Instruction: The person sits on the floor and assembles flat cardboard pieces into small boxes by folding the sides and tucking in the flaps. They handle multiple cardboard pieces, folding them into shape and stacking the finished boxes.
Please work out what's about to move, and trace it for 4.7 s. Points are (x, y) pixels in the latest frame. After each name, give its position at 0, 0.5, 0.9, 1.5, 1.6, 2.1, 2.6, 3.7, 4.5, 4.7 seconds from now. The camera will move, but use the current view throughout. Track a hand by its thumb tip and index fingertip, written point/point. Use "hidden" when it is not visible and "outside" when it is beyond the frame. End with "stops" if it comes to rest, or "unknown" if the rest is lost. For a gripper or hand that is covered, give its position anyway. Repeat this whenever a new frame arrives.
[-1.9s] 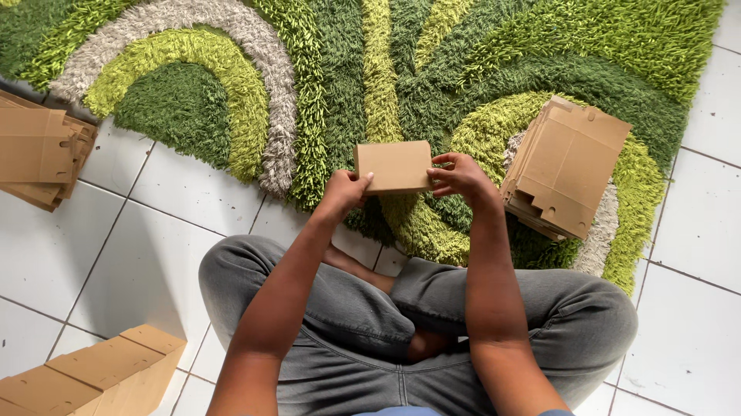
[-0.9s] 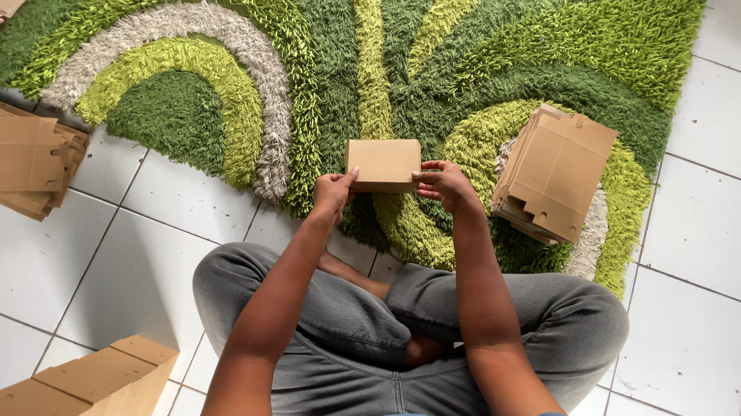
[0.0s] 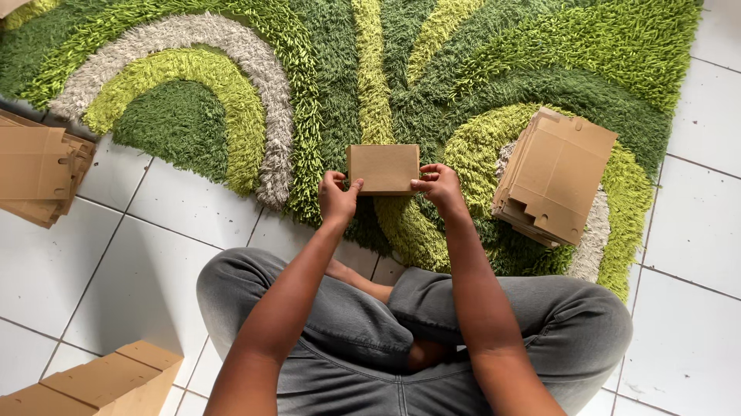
small folded cardboard box: (383, 169) (383, 169) (384, 169) (387, 175) (386, 175) (383, 171) (382, 172) (383, 175) (458, 153) (554, 134)
left hand: (362, 182)/(342, 178) (364, 184)/(348, 146) (370, 187)/(354, 142) (357, 141)/(355, 155) (352, 139)/(353, 157) (337, 146)/(340, 147) (351, 150)/(350, 147) (360, 163)/(351, 150) (434, 147)/(433, 135) (504, 134)/(497, 98)
right hand: (408, 182)/(423, 169) (411, 184)/(419, 148) (408, 187)/(417, 136) (415, 144)/(414, 148) (415, 143)/(413, 149) (431, 147)/(431, 139) (412, 149)/(410, 145) (413, 168)/(416, 152) (491, 171)/(486, 159) (605, 168)/(605, 141)

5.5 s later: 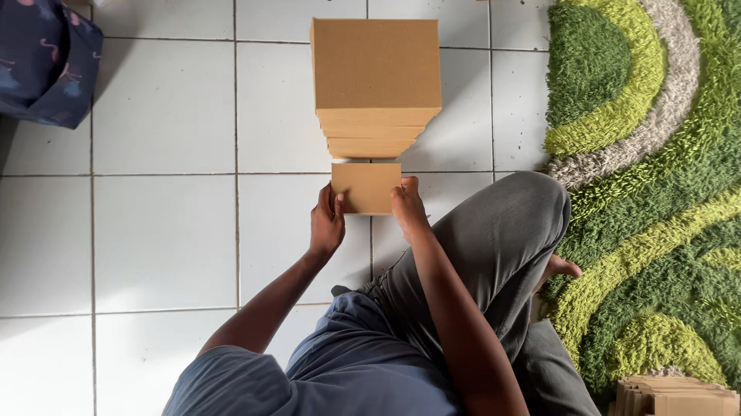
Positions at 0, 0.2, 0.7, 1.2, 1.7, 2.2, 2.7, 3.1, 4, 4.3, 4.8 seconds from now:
small folded cardboard box: (366, 188) (357, 193) outside stops
flat cardboard box blank with scalloped edge: (490, 183) (490, 183) (490, 183) (490, 183) (490, 183) (516, 164) (512, 161) (537, 154) (330, 195) (342, 187) (346, 204)
left hand: (340, 194)/(337, 184) (332, 201)/(326, 188) (275, 295)/(267, 285) (294, 392)/(280, 378) (462, 263)/(461, 254) (494, 195)/(474, 187) (487, 194)/(467, 186) (498, 184)/(484, 175) (372, 253)/(356, 248) (320, 226)/(306, 201) (365, 280)/(355, 238)
right hand: (395, 192)/(400, 188) (384, 203)/(391, 187) (347, 222)/(369, 200) (384, 291)/(372, 281) (533, 198)/(537, 177) (516, 189)/(552, 170) (524, 189)/(549, 181) (556, 164)/(562, 155) (384, 225)/(380, 202) (380, 222)/(378, 213) (387, 221)/(371, 201)

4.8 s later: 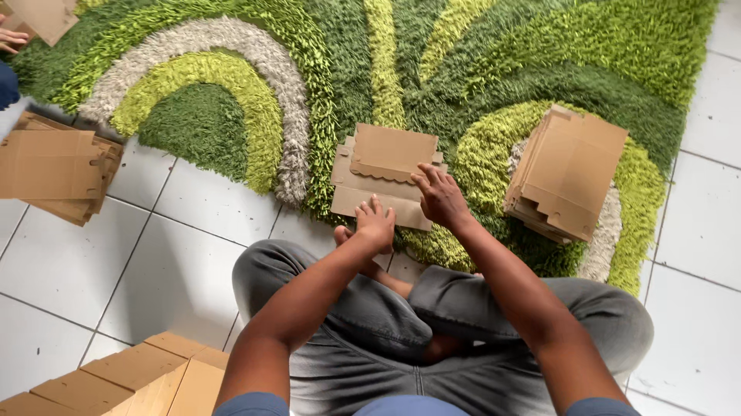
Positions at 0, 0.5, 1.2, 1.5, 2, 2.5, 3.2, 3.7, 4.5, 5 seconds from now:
flat cardboard box blank with scalloped edge: (388, 176) (388, 172) (388, 157) (385, 173) (392, 181) (403, 196) (397, 195) stops
left hand: (392, 253)/(389, 211) (395, 236)/(397, 200) (407, 216)/(403, 177) (403, 219)/(404, 177) (373, 213)/(366, 188) (367, 185)/(367, 159) (398, 212)/(389, 176) (397, 213)/(377, 176) (381, 207)/(381, 182) (395, 211)/(382, 175)
right hand: (424, 200)/(413, 177) (429, 154)/(417, 144) (434, 111)/(432, 114) (429, 172)/(426, 170) (432, 200)/(432, 204) (443, 224)/(431, 221) (407, 199)/(417, 173) (404, 207)/(414, 171) (374, 188)/(376, 169) (399, 173)/(408, 161)

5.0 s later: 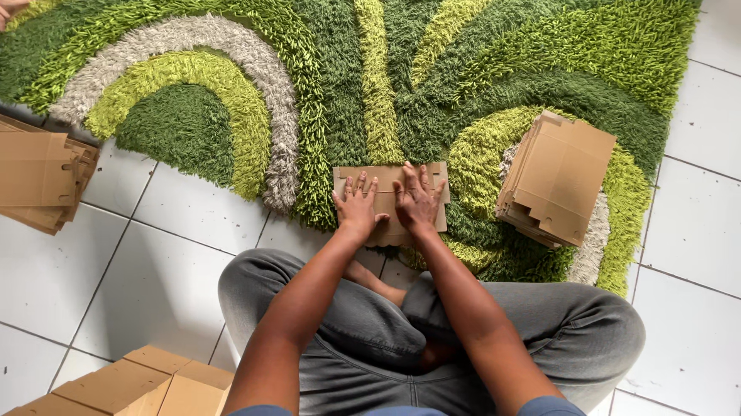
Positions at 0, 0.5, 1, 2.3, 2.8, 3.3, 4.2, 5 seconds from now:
left hand: (388, 216)/(375, 180) (398, 193)/(370, 179) (418, 188)/(399, 171) (383, 191)/(361, 169) (395, 186)/(375, 163) (403, 192)/(378, 171) (384, 194)/(366, 171) (402, 188)/(395, 163)
right hand: (392, 178)/(401, 166) (407, 191)/(413, 168) (406, 192)/(413, 168) (395, 183)/(401, 169) (410, 194)/(418, 171) (408, 195)/(416, 171) (391, 193)/(388, 174) (414, 195)/(421, 172)

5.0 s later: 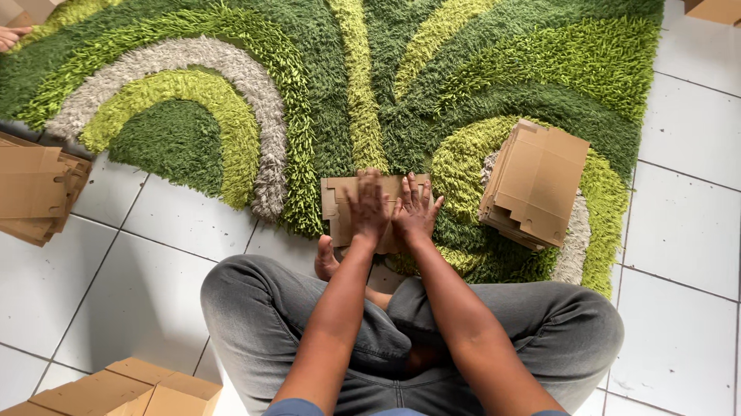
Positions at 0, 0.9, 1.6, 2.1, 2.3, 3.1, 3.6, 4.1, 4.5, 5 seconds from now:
left hand: (387, 193)/(379, 169) (375, 202)/(354, 182) (369, 200)/(354, 182) (377, 203)/(354, 182) (356, 209)/(358, 188) (352, 266)/(378, 214) (365, 227)/(369, 203) (355, 196)/(349, 196) (348, 187)/(343, 190) (348, 189)/(339, 190)
right hand: (398, 200)/(404, 177) (399, 201)/(405, 177) (363, 192)/(371, 176) (413, 191)/(413, 179) (442, 214)/(418, 203) (439, 220)/(407, 205) (439, 219)/(411, 202) (414, 188)/(414, 191) (412, 184)/(416, 187) (408, 185)/(421, 180)

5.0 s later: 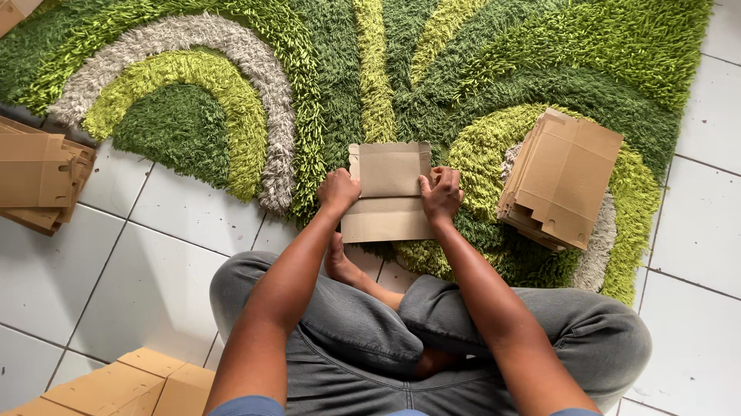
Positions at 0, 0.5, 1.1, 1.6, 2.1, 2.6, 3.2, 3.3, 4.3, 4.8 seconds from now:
left hand: (357, 181)/(348, 181) (378, 188)/(362, 182) (361, 193)/(347, 185) (356, 178)/(348, 182) (367, 185)/(347, 179) (366, 185)/(347, 180) (368, 189)/(348, 179) (367, 190)/(348, 179) (356, 183)/(349, 180) (365, 187)/(347, 179)
right hand: (421, 178)/(435, 173) (409, 181)/(412, 189) (420, 190)/(425, 196) (367, 195)/(373, 200) (404, 193)/(406, 199) (408, 195)/(410, 199) (377, 216)/(368, 196) (377, 214)/(368, 195) (399, 205)/(402, 188) (365, 219)/(360, 199)

